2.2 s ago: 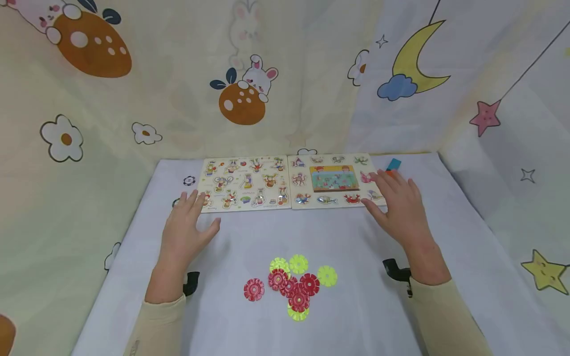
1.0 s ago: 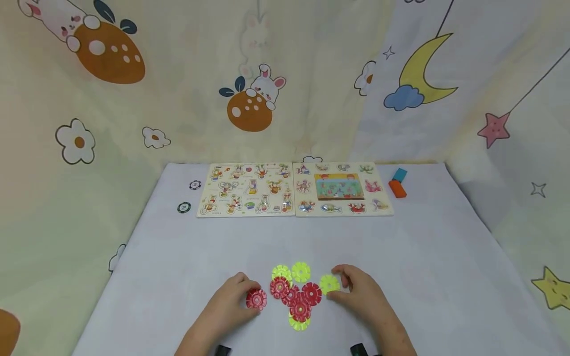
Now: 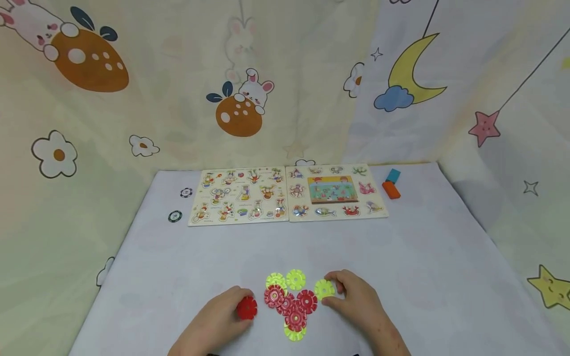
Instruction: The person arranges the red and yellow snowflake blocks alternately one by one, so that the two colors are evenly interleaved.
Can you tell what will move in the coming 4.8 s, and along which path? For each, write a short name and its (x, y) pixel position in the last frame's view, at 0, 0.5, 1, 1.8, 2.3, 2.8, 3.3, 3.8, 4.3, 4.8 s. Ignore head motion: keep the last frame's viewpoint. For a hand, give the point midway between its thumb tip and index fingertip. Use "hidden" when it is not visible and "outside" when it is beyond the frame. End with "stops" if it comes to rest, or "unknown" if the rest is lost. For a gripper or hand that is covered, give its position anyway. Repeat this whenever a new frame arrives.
red snowflake block: (247, 309) (226, 269) (207, 247) (198, 243) (198, 243) (197, 243) (197, 243) (197, 243) (198, 241) hidden
yellow snowflake block: (324, 290) (326, 290) (328, 292) (329, 290) (298, 250) (256, 237) (221, 237) (216, 243) stops
left hand: (254, 314) (233, 273) (213, 248) (201, 243) (199, 244) (200, 244) (200, 244) (201, 245) (210, 240) (219, 244)
right hand: (325, 292) (326, 294) (329, 293) (331, 284) (303, 249) (260, 237) (222, 238) (222, 244) stops

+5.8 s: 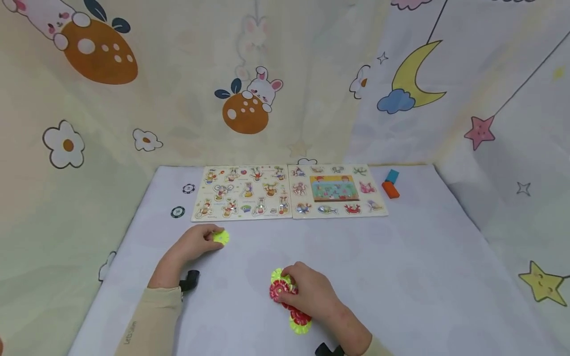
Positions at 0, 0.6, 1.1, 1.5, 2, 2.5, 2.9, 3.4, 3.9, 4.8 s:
red snowflake block: (280, 291) (281, 286) (262, 247) (242, 236) (237, 241) stops
yellow snowflake block: (278, 275) (278, 275) (278, 275) (278, 275) (278, 275) (278, 275) (278, 275) (278, 275) (279, 279) (279, 250)
left hand: (225, 240) (225, 240) (224, 241) (224, 242) (224, 242) (232, 239) (239, 240) stops
right hand: (281, 291) (278, 292) (261, 249) (241, 237) (241, 240) (244, 241) (246, 241) (263, 256) (285, 281) (280, 249)

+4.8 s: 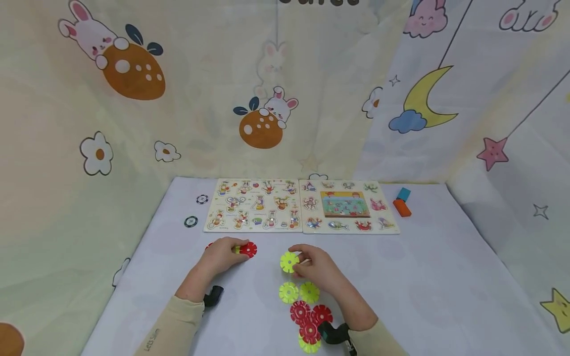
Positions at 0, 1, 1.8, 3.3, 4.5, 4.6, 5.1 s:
yellow snowflake block: (289, 262) (265, 249) stops
yellow snowflake block: (309, 292) (309, 292) (309, 292) (310, 295) (282, 249) (283, 249) (287, 279)
left hand: (250, 251) (250, 252) (267, 251) stops
right hand: (291, 261) (271, 250) (279, 257) (312, 294) (289, 251) (289, 251) (290, 284)

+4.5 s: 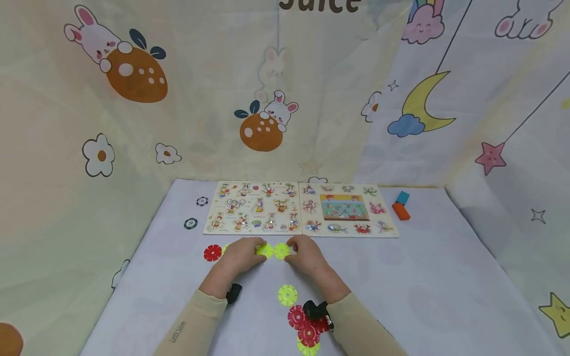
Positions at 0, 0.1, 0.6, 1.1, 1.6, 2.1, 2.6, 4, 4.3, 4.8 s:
yellow snowflake block: (281, 251) (282, 251) (285, 281) (285, 282) (285, 282) (285, 282) (285, 282) (285, 283) (283, 282) (294, 267)
red snowflake block: (297, 316) (297, 316) (297, 316) (295, 327) (291, 326) (286, 326) (291, 249) (282, 251) stops
left hand: (267, 253) (267, 253) (267, 252) (267, 253) (267, 252) (267, 253) (268, 253) (283, 252) stops
right hand: (288, 253) (288, 253) (289, 286) (302, 328) (297, 331) (291, 329) (290, 249) (289, 276) (288, 289) (293, 269)

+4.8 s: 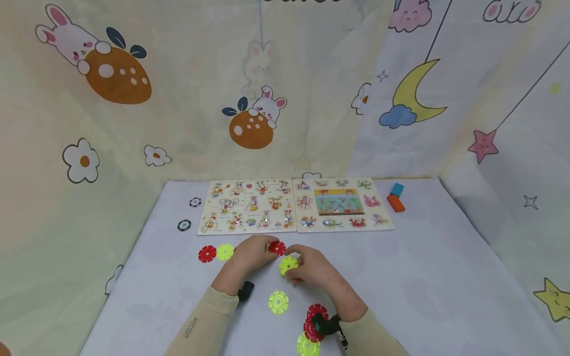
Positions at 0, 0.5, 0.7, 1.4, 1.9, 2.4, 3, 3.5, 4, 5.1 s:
yellow snowflake block: (289, 265) (295, 245) (296, 245) (295, 247) (294, 248) (293, 248) (293, 248) (293, 248) (297, 244) hidden
red snowflake block: (314, 330) (314, 330) (314, 330) (314, 330) (314, 330) (315, 323) (324, 266) (313, 247) stops
left hand: (280, 250) (279, 251) (280, 251) (296, 249) (296, 250) (295, 250) (295, 250) (296, 249) (304, 246) (314, 249)
right hand: (287, 267) (296, 246) (300, 249) (300, 250) (319, 305) (313, 325) (322, 267) (317, 247) (319, 249) (282, 302)

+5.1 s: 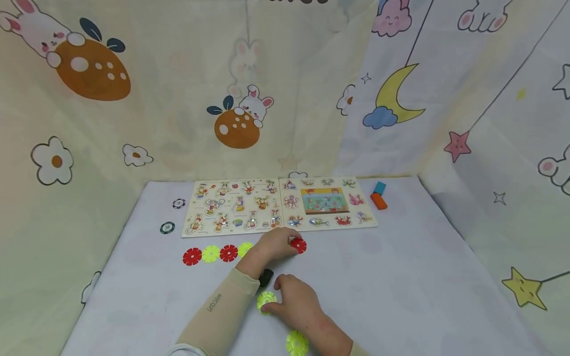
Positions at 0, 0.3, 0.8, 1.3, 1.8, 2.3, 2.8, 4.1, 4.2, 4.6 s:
yellow snowflake block: (266, 302) (264, 304) (290, 280) (318, 244) stops
red snowflake block: (307, 317) (307, 317) (307, 317) (307, 317) (307, 317) (307, 317) (306, 319) (336, 249) (334, 244) (330, 242)
left hand: (302, 247) (302, 247) (302, 247) (303, 248) (306, 247) (315, 246) stops
right hand: (271, 302) (268, 308) (290, 278) (321, 244) (321, 246) (321, 246) (304, 308) (336, 250) (335, 245) (336, 244)

